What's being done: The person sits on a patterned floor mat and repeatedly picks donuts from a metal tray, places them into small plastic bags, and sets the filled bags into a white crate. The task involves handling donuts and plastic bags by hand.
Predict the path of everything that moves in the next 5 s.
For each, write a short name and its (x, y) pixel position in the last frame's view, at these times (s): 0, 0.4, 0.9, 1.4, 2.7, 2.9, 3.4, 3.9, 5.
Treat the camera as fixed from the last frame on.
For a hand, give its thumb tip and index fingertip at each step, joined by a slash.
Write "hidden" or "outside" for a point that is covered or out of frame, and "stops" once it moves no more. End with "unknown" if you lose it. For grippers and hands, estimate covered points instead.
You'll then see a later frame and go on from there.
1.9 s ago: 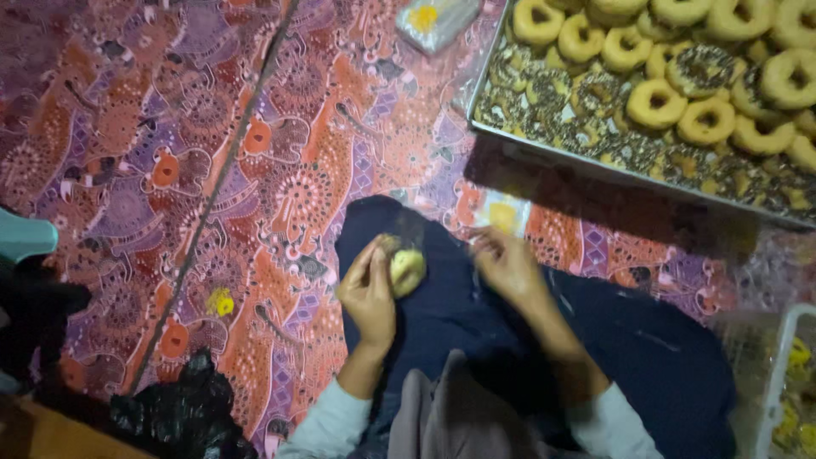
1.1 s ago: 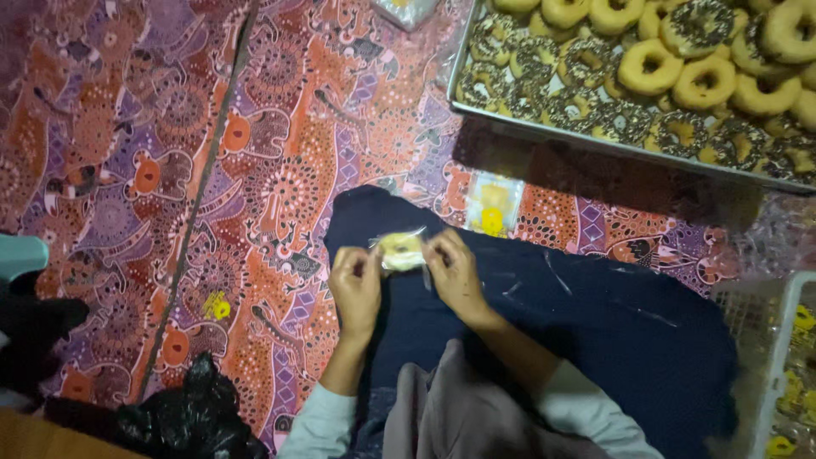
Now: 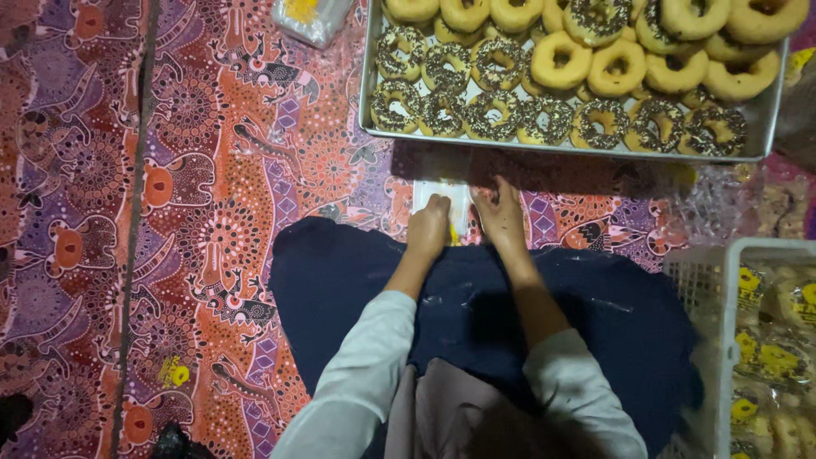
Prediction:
sprinkled donut in clear bag: (486, 214) (486, 214) (486, 214) (486, 214) (486, 214) (486, 214) (486, 214) (486, 214) (515, 233)
chocolate sprinkle donut: (597, 17) (597, 17) (597, 17) (602, 11) (354, 317) (348, 317) (350, 297) (366, 318) (514, 225)
clear bag with yellow logo: (441, 212) (451, 214) (442, 151) (422, 89) (351, 311) (345, 312) (347, 290) (364, 315) (514, 225)
left hand: (446, 216)/(446, 209) (437, 188)/(431, 167) (456, 163)/(428, 124) (389, 84)/(422, 74) (343, 279)/(353, 272) (348, 283)/(355, 273) (335, 287)/(337, 272) (334, 292)/(340, 286) (497, 226)/(478, 223)
right hand: (477, 194)/(492, 178) (480, 211)/(485, 188) (476, 201)/(472, 184) (574, 45)/(634, 10) (368, 298)/(369, 292) (357, 303)/(348, 288) (394, 284)/(388, 253) (376, 271)/(363, 268) (515, 220)/(534, 200)

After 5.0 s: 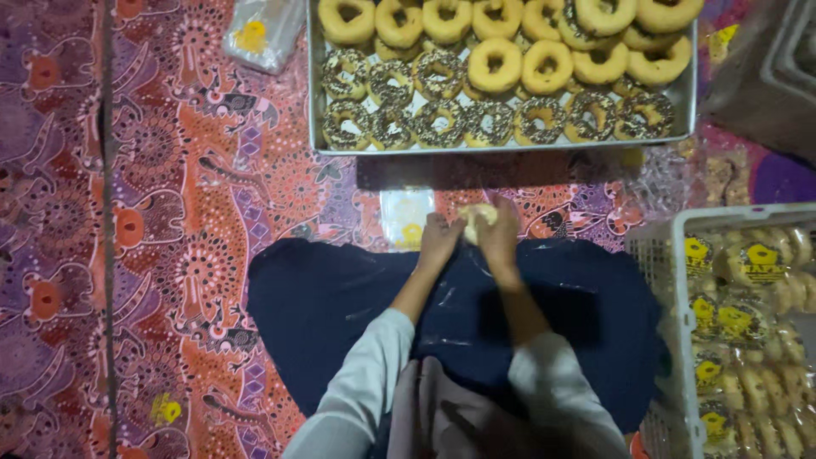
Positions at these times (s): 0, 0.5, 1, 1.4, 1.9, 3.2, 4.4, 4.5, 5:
sprinkled donut in clear bag: (477, 227) (479, 212) outside (796, 348) (769, 336) hidden hidden hidden hidden
chocolate sprinkle donut: (477, 219) (458, 210) outside (780, 334) (748, 317) (758, 297) stops
clear bag with yellow logo: (477, 219) (458, 210) outside (780, 334) (748, 317) (758, 297) stops
golden donut with sprinkled side: (495, 65) (495, 65) (495, 65) (495, 65) (495, 65) (495, 65) (495, 65) (495, 65) (503, 110)
clear bag with yellow logo: (407, 218) (407, 218) (407, 218) (407, 218) (407, 218) (485, 227) (414, 99) (415, 110) (385, 102)
left hand: (463, 222)/(445, 222) (479, 218)/(466, 198) (435, 201)/(426, 191) (413, 202)/(415, 199) (434, 216)/(434, 209) (506, 256)/(510, 221) (395, 98)/(393, 75) (388, 86)/(371, 68) (340, 105)/(369, 83)
right hand: (479, 214)/(494, 193) (512, 193)/(499, 195) (808, 370)/outside (776, 334)/(806, 335) (748, 317)/(772, 311) (518, 230)/(516, 210) (432, 130)/(422, 106) (452, 99)/(451, 93) (491, 125)/(534, 80)

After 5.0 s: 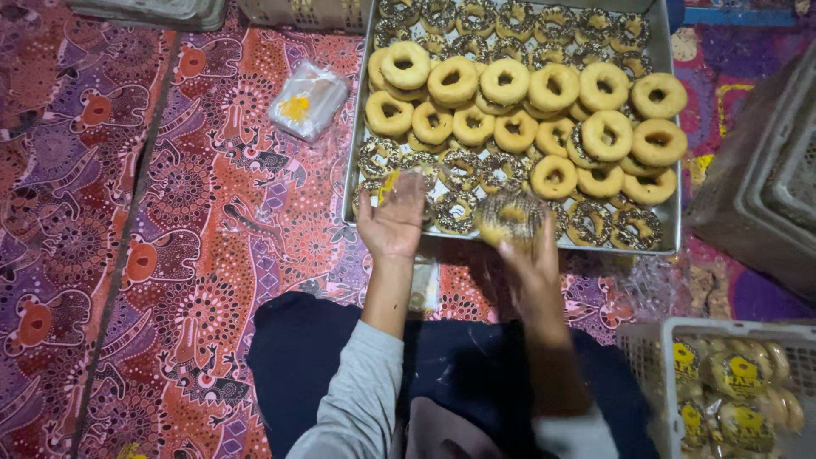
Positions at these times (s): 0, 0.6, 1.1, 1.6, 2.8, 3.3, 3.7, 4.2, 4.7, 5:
golden donut with sprinkled side: (509, 219) (439, 227) (359, 307) (317, 407) (313, 360) (400, 323) (437, 315) (477, 305) stops
clear bag with yellow logo: (400, 189) (440, 229) (358, 309) (316, 397) (313, 360) (399, 323) (437, 315) (477, 305) stops
clear bag with yellow logo: (425, 287) (425, 287) (425, 287) (425, 287) (425, 287) (425, 287) (425, 287) (415, 293) (434, 282) (436, 255)
left hand: (362, 193)/(391, 178) (456, 275)/(438, 238) (384, 364)/(376, 342) (298, 386)/(301, 371) (279, 392)/(286, 394) (376, 346)/(374, 341) (399, 292)/(402, 282) (414, 298)/(415, 285) (436, 295)/(436, 287) (437, 259)/(416, 226)
right hand: (500, 239)/(538, 201) (443, 263)/(462, 231) (386, 329)/(381, 300) (309, 410)/(303, 398) (342, 362)/(339, 363) (399, 322)/(405, 300) (459, 287)/(467, 272) (434, 280)/(442, 270) (452, 309)/(449, 287) (456, 294)/(454, 274)

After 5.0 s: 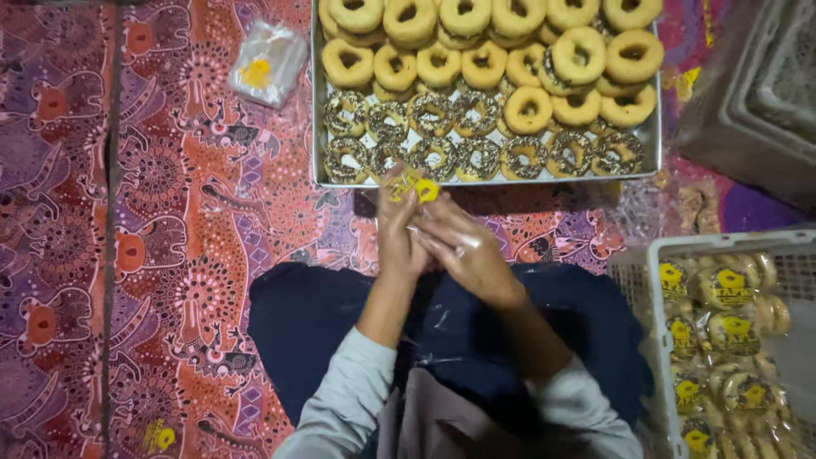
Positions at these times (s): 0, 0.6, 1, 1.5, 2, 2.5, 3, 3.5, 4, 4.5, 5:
golden donut with sprinkled side: (472, 248) (472, 248) (472, 248) (472, 248) (472, 248) (472, 248) (472, 248) (472, 248) (472, 248) (472, 248) (469, 264)
clear bag with yellow logo: (472, 248) (472, 248) (472, 248) (472, 248) (472, 248) (472, 248) (472, 248) (472, 248) (472, 248) (472, 248) (469, 264)
golden donut with sprinkled side: (579, 56) (568, 43) (417, 210) (393, 219) (313, 363) (316, 367) (306, 366) (288, 364) (315, 360) (339, 308) (467, 257)
clear bag with yellow logo: (413, 194) (388, 171) (395, 185) (386, 221) (307, 357) (309, 368) (299, 367) (278, 362) (309, 360) (337, 310) (467, 258)
left hand: (415, 199)/(392, 168) (345, 165)/(377, 153) (347, 182)/(374, 157) (454, 295)/(388, 231) (294, 331)/(300, 325) (299, 342)/(301, 332) (288, 345)/(292, 329) (266, 351)/(268, 331) (284, 342)/(294, 335) (330, 330)/(330, 334) (472, 257)/(462, 250)
right hand: (439, 232)/(436, 213) (535, 49)/(587, 11) (422, 242)/(444, 197) (416, 232)/(419, 194) (316, 344)/(317, 339) (308, 341)/(286, 326) (311, 348)/(292, 336) (350, 300)/(345, 280) (326, 319)/(313, 318) (370, 302)/(371, 297) (476, 246)/(482, 233)

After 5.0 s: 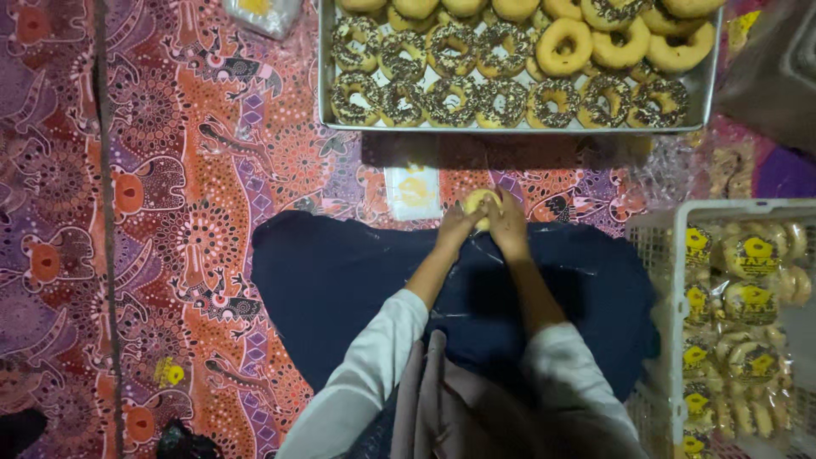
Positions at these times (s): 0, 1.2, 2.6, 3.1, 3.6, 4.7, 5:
golden donut with sprinkled side: (482, 214) (746, 430) hidden hidden hidden hidden hidden
clear bag with yellow logo: (482, 214) (746, 430) hidden hidden hidden hidden hidden
golden donut with sprinkled side: (481, 205) (743, 425) hidden hidden hidden hidden hidden
clear bag with yellow logo: (481, 205) (743, 425) hidden hidden hidden hidden hidden
chocolate sprinkle donut: (612, 9) (612, 9) (612, 9) (612, 9) (612, 9) outside (472, 132)
clear bag with yellow logo: (413, 193) (413, 193) (423, 187) (411, 180) (417, 193) (413, 81) (399, 77)
left hand: (486, 206)/(475, 199) (407, 198)/(407, 194) (416, 195)/(418, 192) (407, 181)/(393, 163) (398, 173)/(395, 164) (368, 64)/(390, 63) (356, 72)/(385, 57)
right hand: (491, 194)/(498, 181) (778, 436)/(788, 432) (440, 198)/(441, 192) (423, 177)/(424, 169) (437, 175)/(434, 161) (560, 1)/outside (479, 149)/(496, 96)

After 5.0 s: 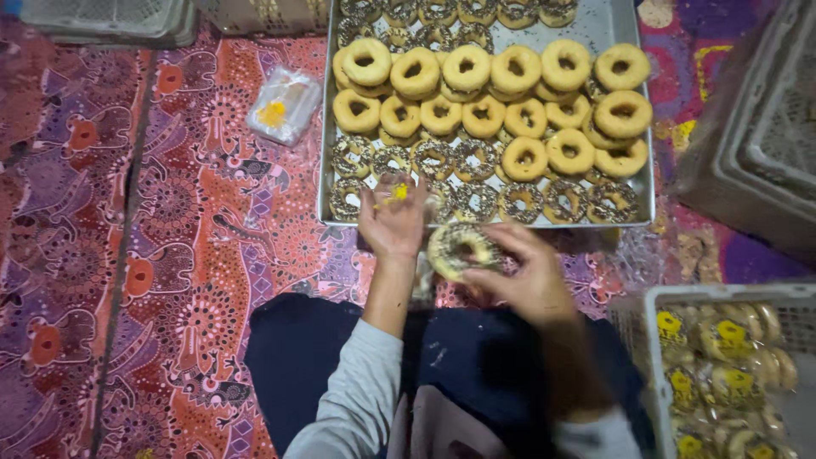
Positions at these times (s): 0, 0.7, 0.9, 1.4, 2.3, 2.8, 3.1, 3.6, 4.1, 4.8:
chocolate sprinkle donut: (462, 251) (373, 291) (353, 329) (303, 426) (324, 414) (324, 372) (451, 291) (480, 295) stops
clear bag with yellow logo: (399, 195) (370, 290) (355, 365) (299, 418) (321, 409) (324, 373) (451, 291) (480, 295) stops
clear bag with yellow logo: (422, 280) (422, 280) (422, 280) (422, 280) (422, 280) (422, 280) (422, 280) (405, 274) (428, 258) (393, 224)
left hand: (362, 189)/(388, 178) (419, 338)/(398, 301) (348, 362)/(353, 351) (298, 383)/(304, 371) (296, 384)/(313, 377) (319, 382)/(318, 388) (405, 275)/(402, 263) (414, 285)/(412, 276) (423, 285)/(422, 276) (360, 208)/(376, 208)
right hand: (469, 264)/(482, 218) (410, 311)/(398, 269) (368, 356)/(359, 335) (309, 401)/(299, 385) (343, 365)/(325, 365) (363, 355)/(367, 343) (460, 281)/(460, 274) (429, 264)/(435, 256) (440, 295)/(435, 275) (519, 175)/(509, 150)

